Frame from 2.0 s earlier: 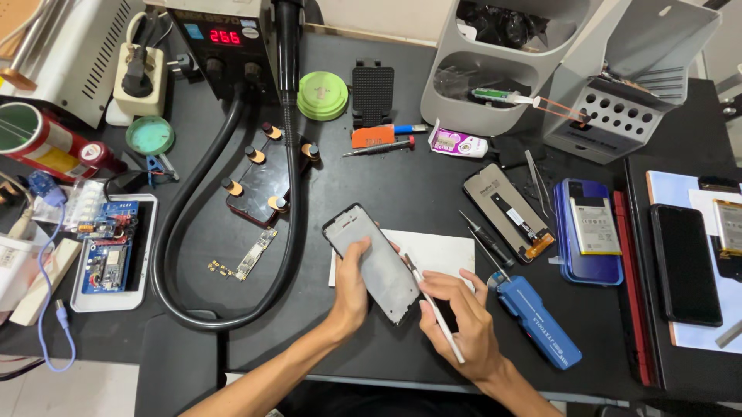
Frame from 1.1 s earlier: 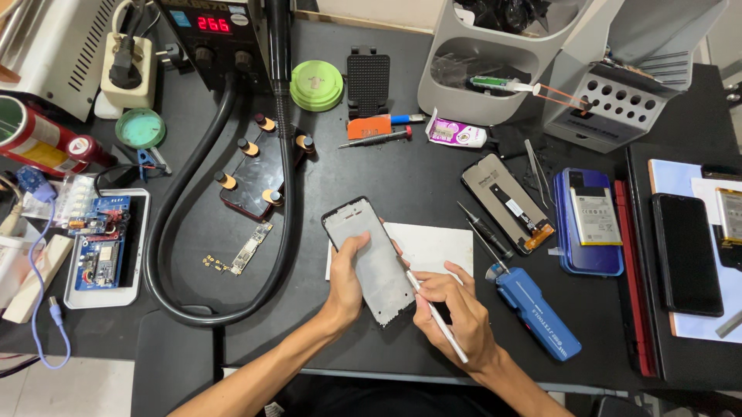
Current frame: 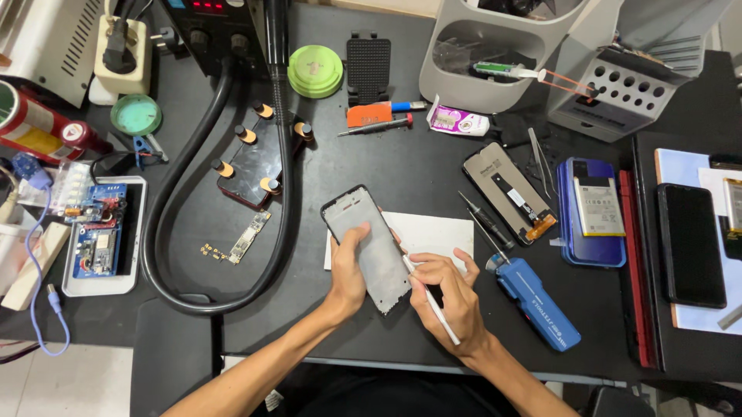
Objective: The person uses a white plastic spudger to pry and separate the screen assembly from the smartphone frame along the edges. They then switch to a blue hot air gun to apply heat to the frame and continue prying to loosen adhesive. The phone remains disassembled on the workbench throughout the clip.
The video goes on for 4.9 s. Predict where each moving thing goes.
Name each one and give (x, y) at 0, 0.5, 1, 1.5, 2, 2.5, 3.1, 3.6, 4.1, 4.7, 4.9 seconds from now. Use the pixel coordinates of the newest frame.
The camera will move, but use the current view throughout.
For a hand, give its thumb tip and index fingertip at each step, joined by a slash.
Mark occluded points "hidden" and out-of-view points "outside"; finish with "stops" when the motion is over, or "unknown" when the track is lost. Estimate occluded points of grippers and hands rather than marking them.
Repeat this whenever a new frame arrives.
grey smartphone frame with black edges: (368, 249) (349, 259) (354, 222) (377, 210) (380, 204) (326, 173) (248, 179) (230, 186) (220, 174) (236, 175) (245, 165)
thin white-handled pry tool: (428, 295) (408, 305) (414, 264) (429, 235) (428, 222) (387, 213) (301, 216) (284, 217) (269, 199) (276, 178) (293, 185)
left hand: (363, 226)/(383, 219) (343, 235)/(364, 229) (348, 198)/(369, 192) (371, 186)/(384, 188) (378, 181)/(393, 181) (323, 157)/(329, 105) (245, 157)/(253, 113) (228, 160)/(238, 121) (219, 149)/(228, 110) (235, 147)/(246, 110) (244, 138)/(254, 100)
right hand: (414, 283)/(420, 280) (393, 294)/(397, 291) (399, 254)/(404, 250) (414, 226)/(418, 222) (413, 212)/(419, 201) (370, 199)/(375, 179) (286, 202)/(289, 192) (271, 201)/(273, 189) (257, 187)/(260, 176) (266, 168)/(269, 158) (276, 165)/(279, 155)

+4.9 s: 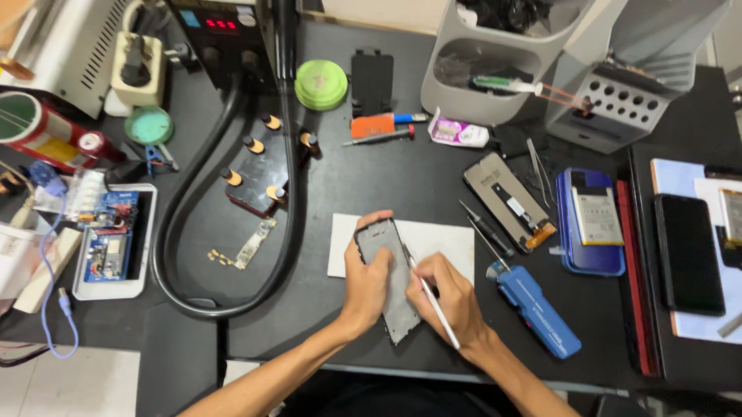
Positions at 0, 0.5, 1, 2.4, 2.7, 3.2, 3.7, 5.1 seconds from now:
grey smartphone frame with black edges: (387, 280) (407, 272) (415, 265) (387, 240) (386, 238) (382, 234) (390, 246) (385, 248)
thin white-handled pry tool: (431, 298) (441, 269) (461, 268) (441, 265) (435, 271) (432, 269) (429, 264) (426, 270)
left hand: (385, 254)/(390, 218) (403, 247)/(410, 209) (412, 245)/(414, 202) (376, 207)/(378, 182) (373, 200)/(378, 178) (371, 201)/(377, 177) (382, 211)/(390, 186) (379, 211)/(387, 189)
right hand: (411, 276)/(417, 269) (426, 257)/(433, 249) (441, 252)/(449, 241) (420, 249)/(428, 242) (417, 256)/(422, 247) (412, 253)/(420, 246) (414, 248)/(423, 245) (410, 255)/(418, 249)

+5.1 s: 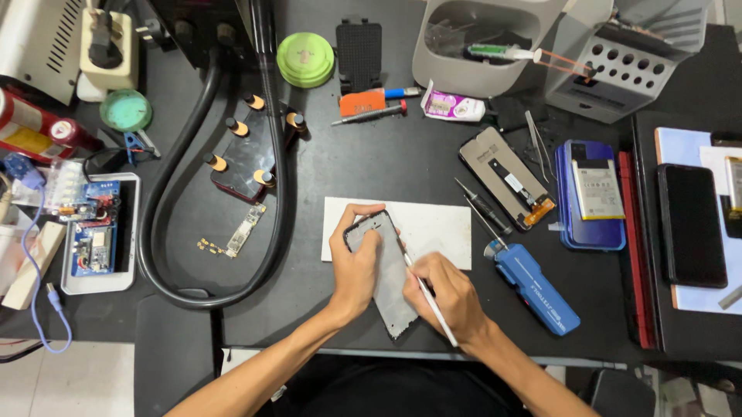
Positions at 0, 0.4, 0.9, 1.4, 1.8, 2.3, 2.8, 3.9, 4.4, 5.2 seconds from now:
thin white-handled pry tool: (427, 294) (427, 296) (423, 282) (428, 285) (446, 269) (456, 292) (440, 288) (433, 288) (432, 281) (432, 290)
right hand: (410, 278)/(418, 273) (407, 274)/(415, 270) (409, 267)/(417, 265) (408, 264)/(416, 262) (430, 261)/(431, 248) (439, 276)/(450, 265) (422, 271)/(427, 263) (418, 274)/(425, 268) stops

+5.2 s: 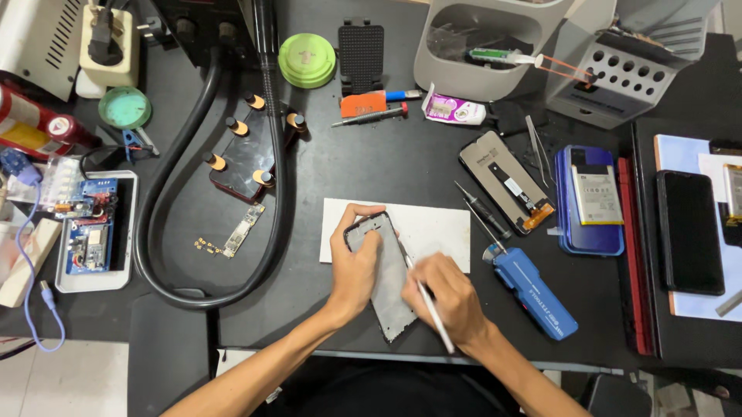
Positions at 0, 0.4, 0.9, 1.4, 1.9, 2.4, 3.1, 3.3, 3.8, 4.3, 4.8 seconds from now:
grey smartphone frame with black edges: (384, 276) (384, 275) (388, 273) (391, 274) (385, 268) (386, 265) (383, 264) (379, 263) (379, 261) (379, 263) (358, 266)
thin white-handled pry tool: (425, 299) (425, 281) (424, 267) (428, 274) (426, 289) (426, 287) (419, 277) (416, 278) (410, 259) (415, 272) (425, 263)
left hand: (375, 236)/(384, 216) (377, 233)/(387, 216) (380, 231)/(391, 214) (383, 231)/(393, 213) (378, 231)/(387, 207) (377, 229)/(387, 204) (374, 226)/(383, 202) (372, 225)/(380, 203) (371, 222)/(379, 201) (369, 226)/(377, 205) (366, 225)/(391, 208)
right hand: (410, 279)/(414, 274) (410, 262)/(415, 256) (410, 255)/(415, 249) (412, 258)/(419, 250) (408, 266)/(416, 260) (407, 263)/(416, 257) (401, 256)/(409, 253) (396, 254)/(406, 252) (395, 245)/(403, 241) (396, 249)/(403, 245) (405, 245)/(411, 237)

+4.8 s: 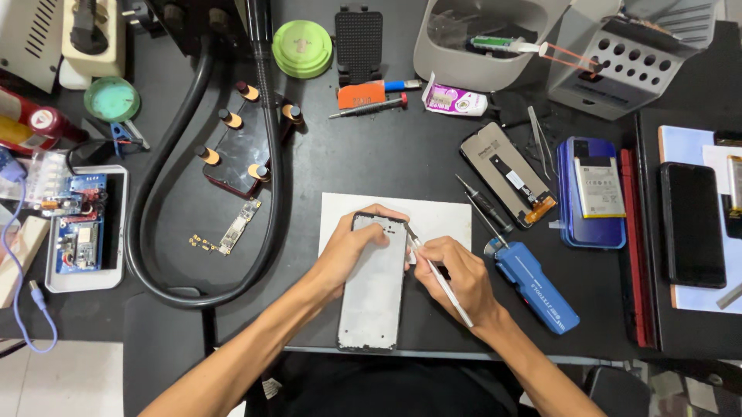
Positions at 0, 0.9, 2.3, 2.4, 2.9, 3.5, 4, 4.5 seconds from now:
grey smartphone frame with black edges: (373, 281) (355, 281) (344, 280) (341, 282) (357, 288) (353, 299) (349, 312) (349, 315)
thin white-handled pry tool: (439, 277) (446, 284) (438, 287) (437, 287) (464, 302) (461, 326) (447, 346) (441, 340)
left hand: (380, 240)/(405, 221) (373, 246)/(404, 232) (370, 245)/(398, 239) (372, 250)/(400, 243) (387, 252)/(395, 239) (400, 297)/(373, 255) (396, 313)/(368, 256) (398, 314)/(368, 259)
right hand: (419, 258)/(426, 251) (423, 264)/(431, 256) (413, 267)/(420, 257) (411, 270)/(416, 259) (441, 282)/(451, 276) (438, 310)/(447, 300) (425, 328)/(435, 324) (422, 325)/(430, 321)

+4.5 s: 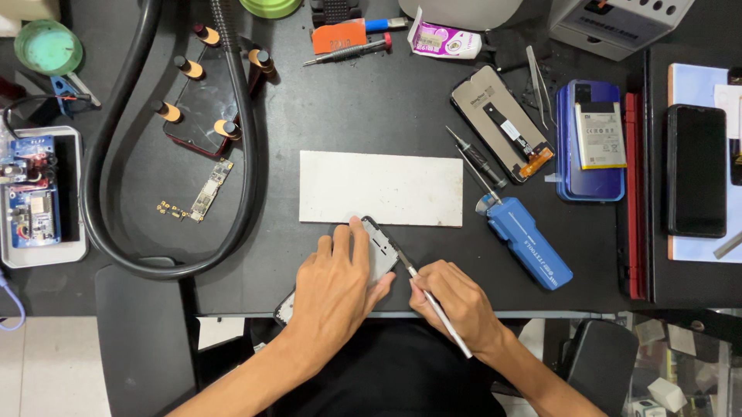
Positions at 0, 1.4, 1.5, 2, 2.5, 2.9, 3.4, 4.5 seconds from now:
grey smartphone frame with black edges: (336, 281) (338, 292) (339, 293) (354, 245) (358, 242) (360, 243) stops
thin white-handled pry tool: (432, 302) (429, 305) (428, 302) (452, 268) (452, 273) (451, 270) (452, 260) (449, 272)
left hand: (388, 278)/(354, 222) (388, 289)/(353, 231) (388, 289)/(354, 232) (407, 251)/(372, 189) (407, 244)/(370, 186) (408, 241)/(370, 185) (407, 243)/(370, 187) (407, 247)/(369, 194)
right hand: (413, 288)/(421, 283) (407, 289)/(415, 284) (407, 290)/(415, 283) (429, 254)/(436, 245) (429, 252)/(438, 243) (428, 247)/(438, 240) (430, 244)/(436, 235) (426, 252)/(435, 246)

